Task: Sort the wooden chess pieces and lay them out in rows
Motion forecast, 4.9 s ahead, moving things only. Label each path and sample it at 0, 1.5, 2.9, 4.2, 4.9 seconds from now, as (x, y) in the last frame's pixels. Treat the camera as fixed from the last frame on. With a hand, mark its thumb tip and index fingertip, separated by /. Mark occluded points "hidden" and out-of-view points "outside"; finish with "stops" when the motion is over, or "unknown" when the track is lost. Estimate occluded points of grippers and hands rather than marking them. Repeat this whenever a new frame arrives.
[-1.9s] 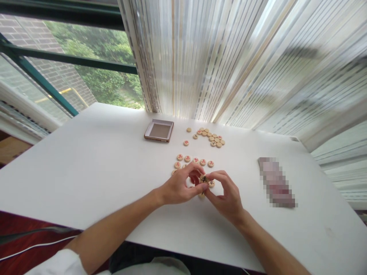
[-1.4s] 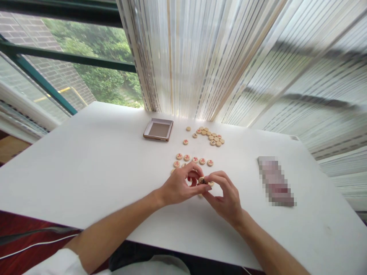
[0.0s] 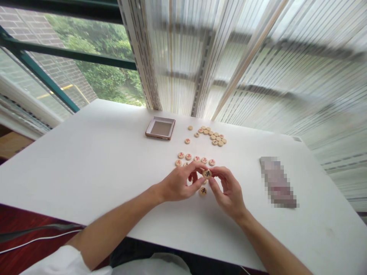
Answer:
left hand: (204, 181)/(207, 170) (204, 182)/(206, 174) (210, 186)/(205, 177) (204, 178)/(204, 172) (203, 182)/(206, 178)
right hand: (211, 179)/(210, 170) (213, 177)/(210, 172) (207, 183)/(207, 177) (206, 181)/(208, 173) (206, 180)/(208, 177)

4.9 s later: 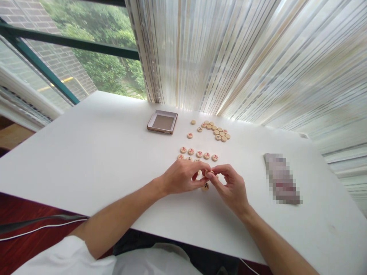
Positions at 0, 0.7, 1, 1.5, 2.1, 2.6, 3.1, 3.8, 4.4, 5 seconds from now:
wooden chess piece with black chariot character: (209, 174) (209, 173) (220, 178) (216, 188) stops
left hand: (206, 177)/(209, 173) (207, 179)/(208, 172) (208, 191)/(207, 182) (207, 190)/(204, 186) (206, 188)/(203, 185) (208, 182)/(204, 180) (203, 140)/(203, 140) (202, 131)/(201, 128) (200, 133)/(199, 130) (204, 136)/(204, 135)
right hand: (209, 175)/(211, 172) (212, 175)/(212, 172) (220, 179)/(226, 182) (216, 187)/(224, 192) (215, 187)/(224, 192) (221, 175)/(229, 184) (230, 156)/(229, 155) (235, 152)/(232, 152) (218, 142)/(222, 133) (216, 143)/(216, 138)

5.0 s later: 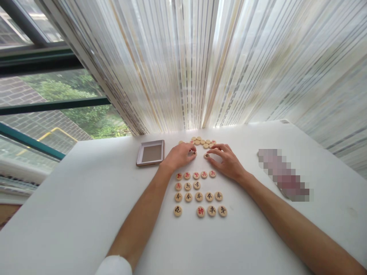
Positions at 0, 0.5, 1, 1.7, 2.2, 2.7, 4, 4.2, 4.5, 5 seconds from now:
wooden chess piece with red character: hidden hidden hidden (216, 146) (211, 153) (209, 152) (208, 154) (208, 155) (205, 157) (199, 149)
left hand: (195, 155)/(195, 153) (196, 155)/(195, 152) (200, 156)/(200, 153) (190, 153)/(190, 151) (208, 154)/(207, 150) (211, 153)/(212, 149) (209, 161)/(210, 155) (209, 162)/(209, 157) (206, 162)/(205, 157) (202, 156)/(199, 149)
right hand: (209, 158)/(206, 154) (214, 152)/(213, 147) (214, 153)/(214, 151) (215, 149)/(214, 145) (214, 150)/(211, 147) (213, 154)/(212, 151) (209, 156)/(210, 156) (209, 156)/(209, 159) (210, 154)/(208, 158) (263, 158)/(275, 150)

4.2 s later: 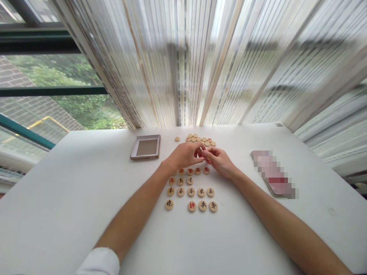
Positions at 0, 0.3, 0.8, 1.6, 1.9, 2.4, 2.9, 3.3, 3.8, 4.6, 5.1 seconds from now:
wooden chess piece with red character: (203, 151) (201, 153) (195, 145) (196, 146) (195, 145) (202, 150) (210, 157) (209, 157) (208, 156) (208, 158) (208, 160)
left hand: (204, 159)/(204, 154) (201, 158)/(200, 153) (198, 152)/(195, 145) (198, 153)/(196, 146) (198, 152)/(196, 146) (205, 157)/(202, 150) (212, 161)/(210, 157) (211, 157)/(208, 157) (208, 155)/(209, 156) (210, 158)/(206, 163) (210, 160)/(209, 167)
right hand: (204, 152)/(205, 156) (205, 150)/(203, 154) (256, 158)/(268, 151) (255, 161)/(266, 151) (254, 160)/(268, 152) (220, 150)/(219, 148) (213, 156)/(211, 156) (209, 162)/(209, 155) (209, 161)/(211, 154) (209, 163)/(210, 156) (210, 165)/(210, 159)

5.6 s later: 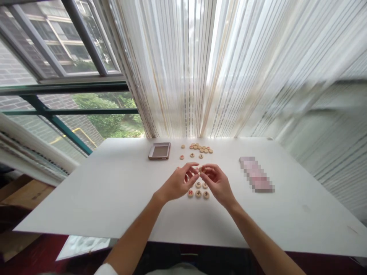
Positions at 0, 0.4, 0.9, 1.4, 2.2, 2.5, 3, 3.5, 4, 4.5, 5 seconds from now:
wooden chess piece with red character: (199, 170) (194, 206) (193, 209) (192, 208) (217, 191) (215, 192) stops
left hand: (200, 178)/(200, 166) (194, 210)/(197, 204) (194, 214)/(197, 207) (193, 214)/(196, 207) (179, 197)/(179, 193) (197, 200)/(201, 194) (207, 208)/(210, 194) (207, 207)/(211, 194) (206, 206)/(210, 193) (208, 197)/(213, 190) (198, 205)/(204, 203)
right hand: (202, 175)/(203, 168) (197, 214)/(195, 206) (195, 209)/(195, 209) (196, 207)/(194, 205) (218, 192)/(217, 191) (216, 191)/(215, 193) (216, 195)/(213, 192) (217, 198)/(213, 193) (217, 195)/(214, 191) (217, 149)/(208, 145) (218, 151)/(212, 148)

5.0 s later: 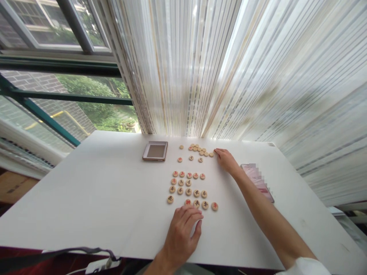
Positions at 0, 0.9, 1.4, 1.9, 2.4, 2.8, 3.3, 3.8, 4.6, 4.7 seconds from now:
wooden chess piece with red character: (216, 154) (228, 205) (224, 208) (226, 208) (201, 222) (196, 222) (197, 219) stops
left hand: (198, 221)/(204, 219) (200, 220)/(206, 210) (206, 227)/(211, 209) (205, 230)/(212, 215) (201, 224)/(202, 219) (196, 218)/(196, 219) (197, 224)/(199, 213) stops
right hand: (219, 155)/(213, 151) (231, 210)/(225, 200) (225, 216)/(216, 203) (228, 216)/(222, 203) (202, 227)/(201, 219) (203, 229)/(199, 221) (202, 225)/(199, 218) (201, 222)/(200, 220) (206, 222)/(202, 215) (204, 224)/(200, 216)

